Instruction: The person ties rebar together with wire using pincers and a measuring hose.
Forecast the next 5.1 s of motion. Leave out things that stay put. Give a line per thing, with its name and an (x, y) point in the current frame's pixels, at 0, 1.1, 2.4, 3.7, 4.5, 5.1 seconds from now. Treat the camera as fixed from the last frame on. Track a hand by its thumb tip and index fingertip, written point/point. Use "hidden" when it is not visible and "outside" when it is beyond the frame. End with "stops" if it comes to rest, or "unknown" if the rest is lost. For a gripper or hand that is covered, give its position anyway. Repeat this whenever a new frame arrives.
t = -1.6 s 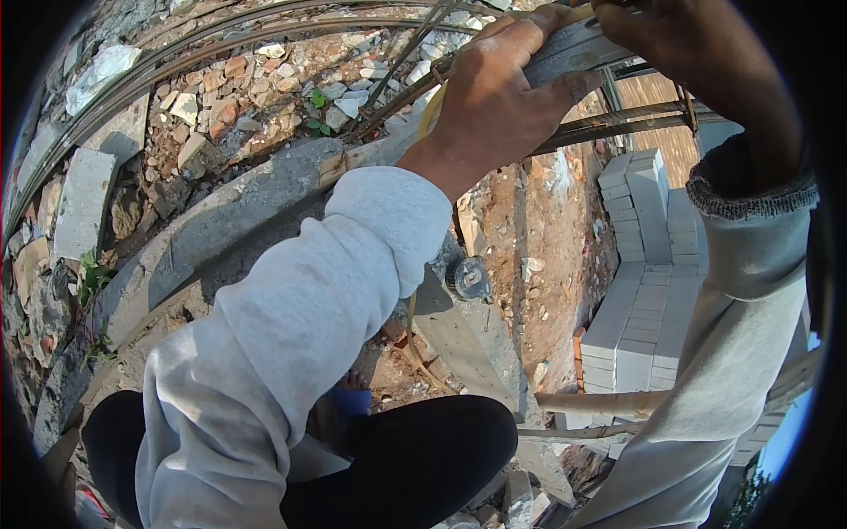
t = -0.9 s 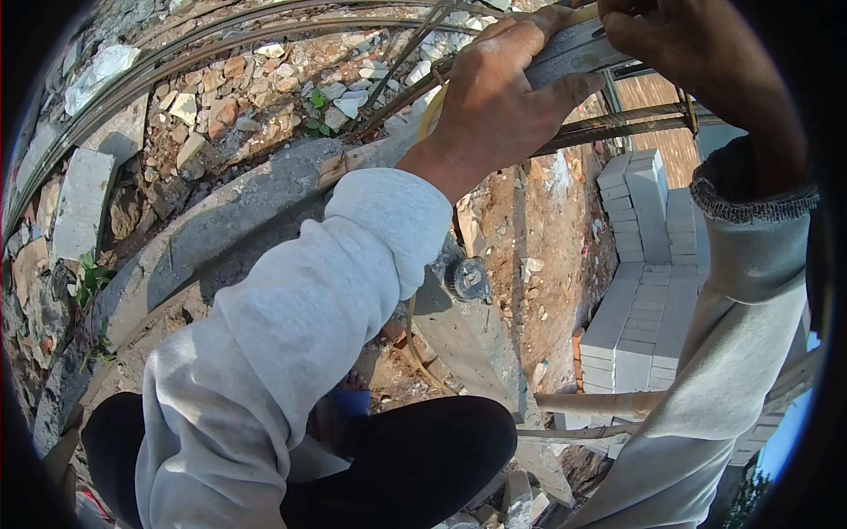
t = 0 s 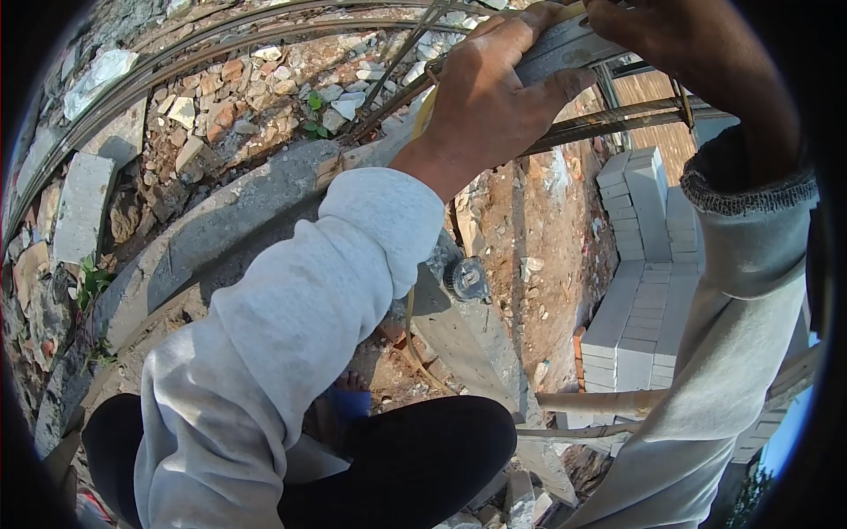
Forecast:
small dark metal nail: (585, 21) hidden (600, 37) (601, 45) (599, 40) (597, 37)
left hand: (584, 71)/(554, 7) (588, 71)/(557, 7) (588, 72)/(563, 20) (586, 74)/(559, 18) (582, 75)/(567, 25) (571, 91)/(581, 52)
right hand: (609, 16)/(617, 24) (615, 24)/(626, 30) (631, 51)/(637, 51) (620, 54)/(632, 54) stops

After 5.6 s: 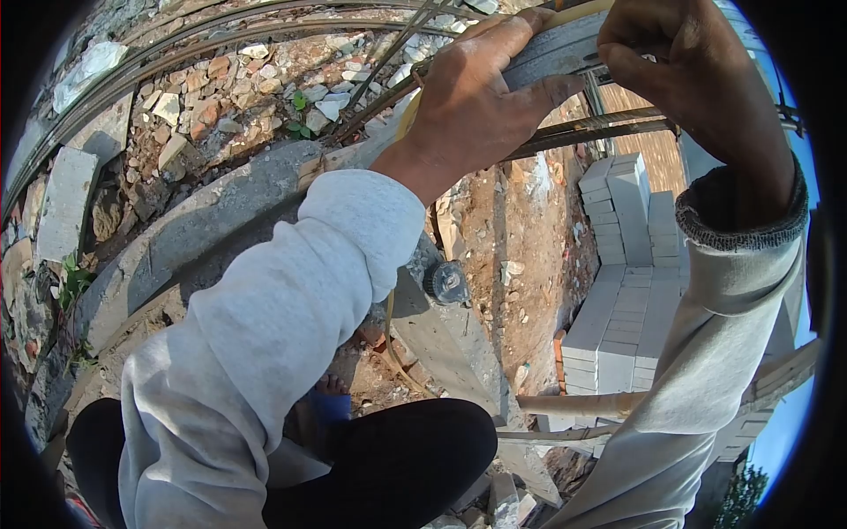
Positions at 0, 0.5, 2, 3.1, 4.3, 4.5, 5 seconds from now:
small dark metal nail: (593, 56) (587, 44) hidden (584, 26) (582, 27) (579, 28) (570, 31)
left hand: (562, 79)/(554, 31) (566, 94)/(576, 57) (590, 100)/(541, 19) (591, 96)/(541, 17) (591, 97)/(540, 21) (590, 99)/(543, 17) (578, 90)/(549, 23)
right hand: (614, 55)/(623, 55) (613, 51)/(617, 54) (604, 26)/(605, 29) (612, 28)/(621, 38) (609, 27)/(618, 42) (609, 29)/(622, 46) (593, 43)/(595, 27)

